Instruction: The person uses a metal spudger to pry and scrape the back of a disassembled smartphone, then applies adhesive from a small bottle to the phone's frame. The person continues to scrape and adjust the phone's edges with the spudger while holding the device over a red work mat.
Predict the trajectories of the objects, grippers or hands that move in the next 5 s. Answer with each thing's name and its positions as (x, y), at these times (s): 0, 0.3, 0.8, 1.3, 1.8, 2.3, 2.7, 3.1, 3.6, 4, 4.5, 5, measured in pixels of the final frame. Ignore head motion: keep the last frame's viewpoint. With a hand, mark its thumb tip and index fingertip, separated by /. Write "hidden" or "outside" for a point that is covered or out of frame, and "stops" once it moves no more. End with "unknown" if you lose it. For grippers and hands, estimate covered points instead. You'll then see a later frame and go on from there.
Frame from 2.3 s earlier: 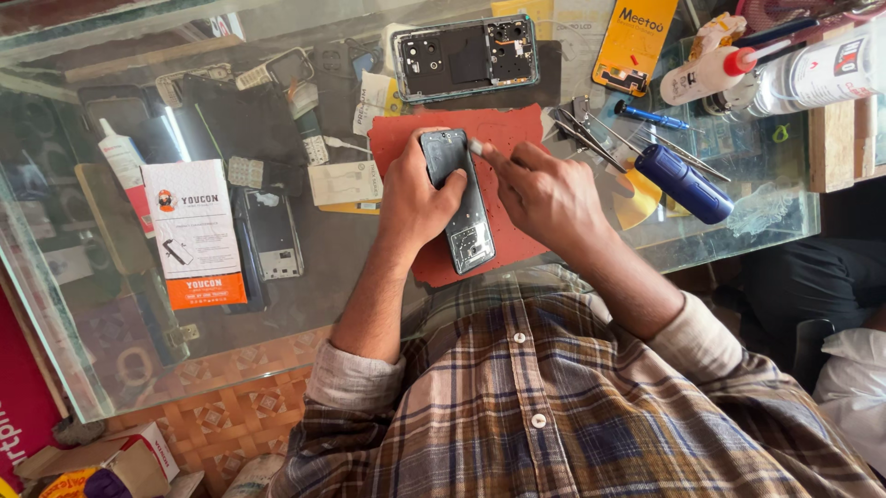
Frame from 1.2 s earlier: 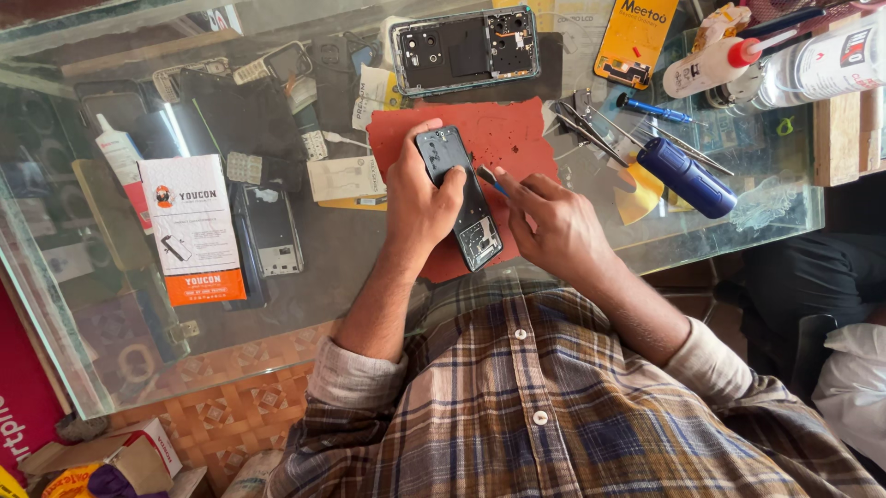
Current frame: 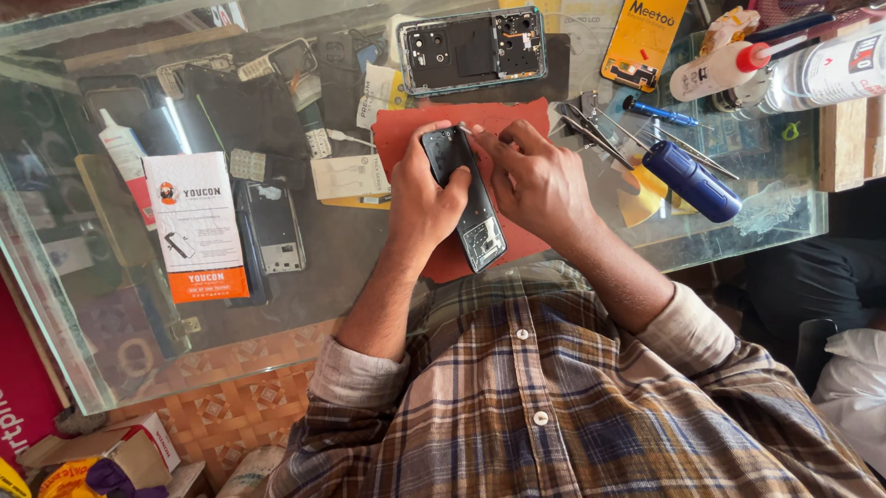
blue-handled cleaning brush: (501, 152) (502, 150) (516, 175) (540, 223) (527, 211) (518, 199) (514, 176) (535, 226) (495, 146) (495, 152) (501, 148) (538, 224)
right hand: (499, 163)/(472, 129) (499, 163)/(471, 130) (518, 185)/(489, 154) (539, 242)/(508, 209) (529, 223)/(501, 191) (524, 212)/(501, 180) (517, 188)/(491, 157) (534, 240)/(507, 209) (485, 164)/(465, 129) (479, 171)/(460, 131) (489, 164)/(468, 132) (536, 241)/(507, 210)

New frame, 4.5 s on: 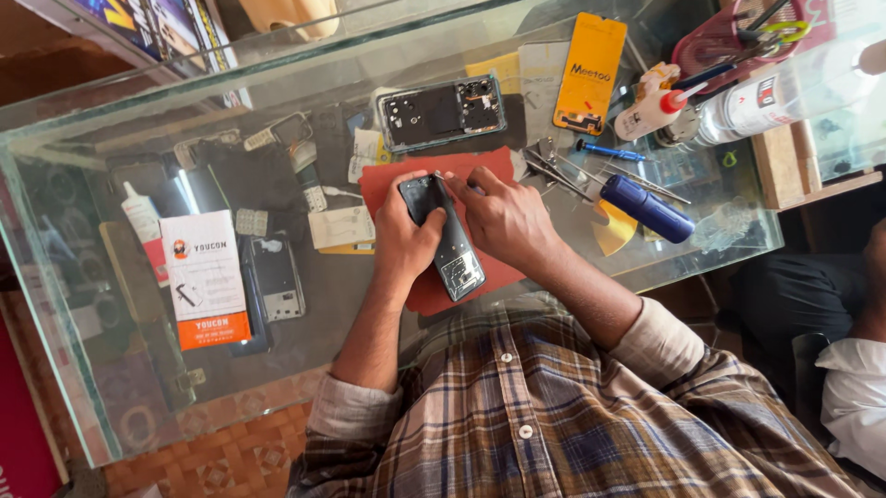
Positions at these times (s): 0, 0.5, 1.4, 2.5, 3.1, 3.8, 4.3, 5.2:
dark smartphone frame: (442, 237) (444, 238) (428, 216) (442, 235) stops
blue-handled cleaning brush: (475, 191) (512, 255) (510, 287) (546, 221) stops
thin metal spudger: (559, 177) (559, 177) (559, 177) (553, 166) (522, 260) (528, 289) (527, 290) (505, 257)
left hand: (436, 209)/(421, 173) (438, 207)/(426, 173) (423, 203)/(389, 167) (435, 207)/(419, 173) stops
right hand: (468, 205)/(446, 179) (517, 272)/(487, 245) (517, 297)/(488, 263) (563, 184)/(564, 170) (536, 275)/(498, 236) (517, 287)/(515, 270) (518, 288)/(511, 276) (494, 255)/(487, 249)

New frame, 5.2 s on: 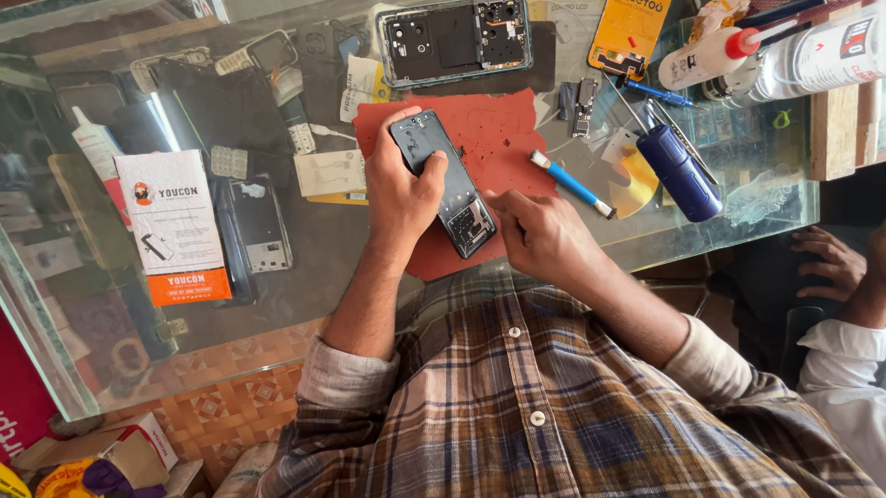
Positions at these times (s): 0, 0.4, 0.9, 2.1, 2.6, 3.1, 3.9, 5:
thin metal spudger: (516, 220) (518, 215) (512, 205) (487, 163) (493, 168) (484, 158) (532, 240) (533, 208)
right hand: (502, 215)/(495, 208) (500, 211)/(496, 205) (499, 200)/(495, 195) (477, 161)/(476, 154) (481, 165)/(475, 157) (472, 152)/(473, 147) (522, 231)/(514, 225) (525, 203)/(511, 182)

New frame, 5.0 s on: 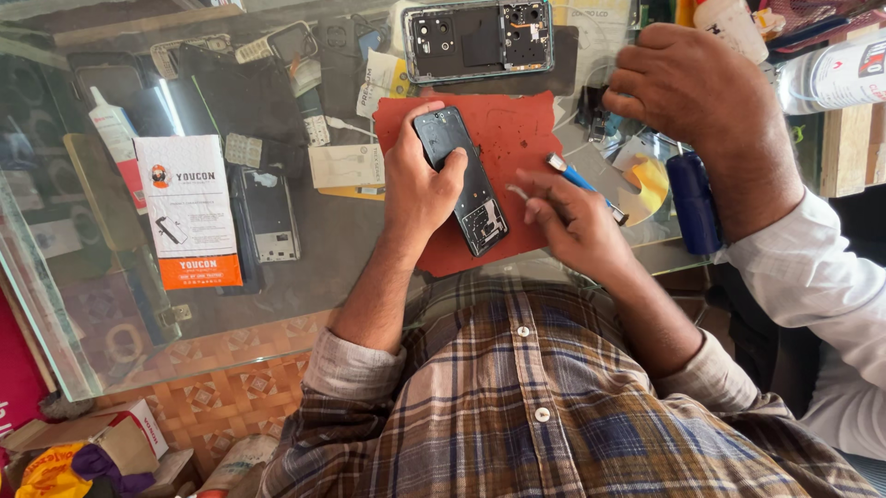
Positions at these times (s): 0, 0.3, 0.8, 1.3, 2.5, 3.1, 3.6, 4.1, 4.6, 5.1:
thin metal spudger: (545, 210) (542, 220) (547, 248) (545, 255) (536, 217) (523, 194) (503, 153) (494, 134) (496, 136) (488, 136)
right hand: (536, 206)/(524, 184) (536, 229)/(511, 202) (543, 250)/(520, 206) (530, 252)/(519, 230) (519, 217)/(505, 198) (505, 188)/(490, 171) (485, 147)/(471, 129) (480, 132)/(466, 115) (479, 132)/(463, 113) (474, 137)/(455, 116)

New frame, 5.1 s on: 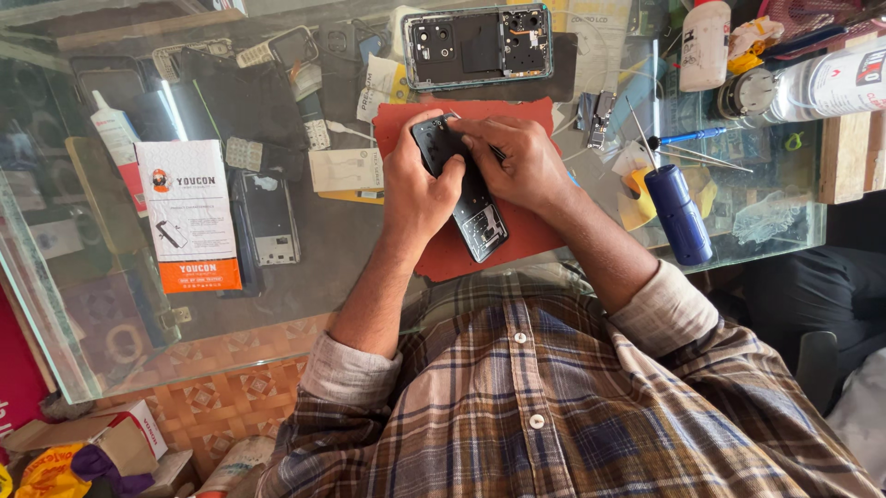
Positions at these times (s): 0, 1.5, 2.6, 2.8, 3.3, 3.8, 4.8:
thin metal spudger: (487, 141) (491, 144) (507, 148) (502, 141) (511, 155) (523, 199) (497, 147)
right hand: (473, 142)/(455, 121) (477, 147)/(459, 124) (492, 146)/(477, 131) (490, 142)/(477, 127) (497, 156)/(484, 144) (510, 197)/(494, 182) (479, 138)/(464, 119)

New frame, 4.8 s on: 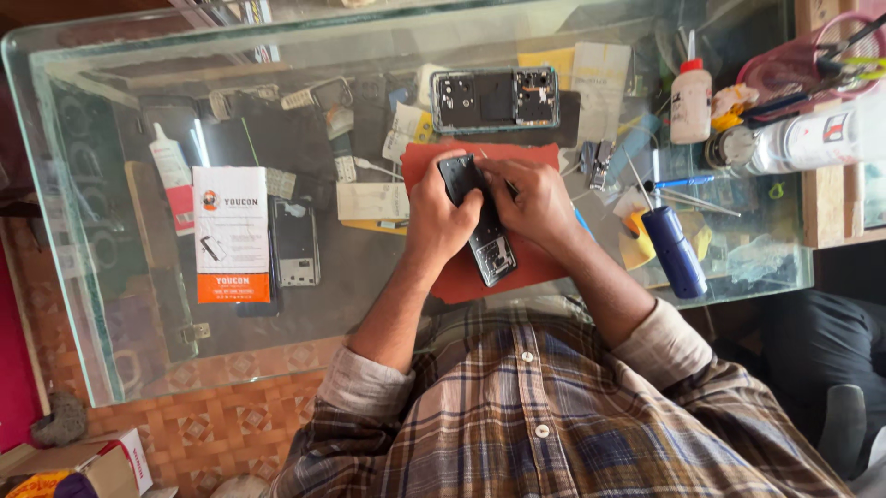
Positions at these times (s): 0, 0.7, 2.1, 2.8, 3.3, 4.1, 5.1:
dark smartphone frame: (478, 220) (479, 218) (475, 215) (476, 215) (476, 215) (449, 189) (460, 234)
thin metal spudger: (508, 185) (508, 179) (528, 223) (503, 182) (507, 180) (563, 248) (529, 230)
left hand: (473, 189)/(462, 152) (474, 187)/(463, 151) (470, 183)/(460, 150) (471, 186)/(462, 151) (472, 186)/(462, 150) (446, 177)/(416, 138) (471, 234)/(436, 196)
right hand: (491, 177)/(478, 159) (494, 175)/(481, 159) (514, 219)/(501, 208) (490, 175)/(476, 159) (493, 174)/(481, 161) (550, 251)/(537, 227) (523, 232)/(526, 220)

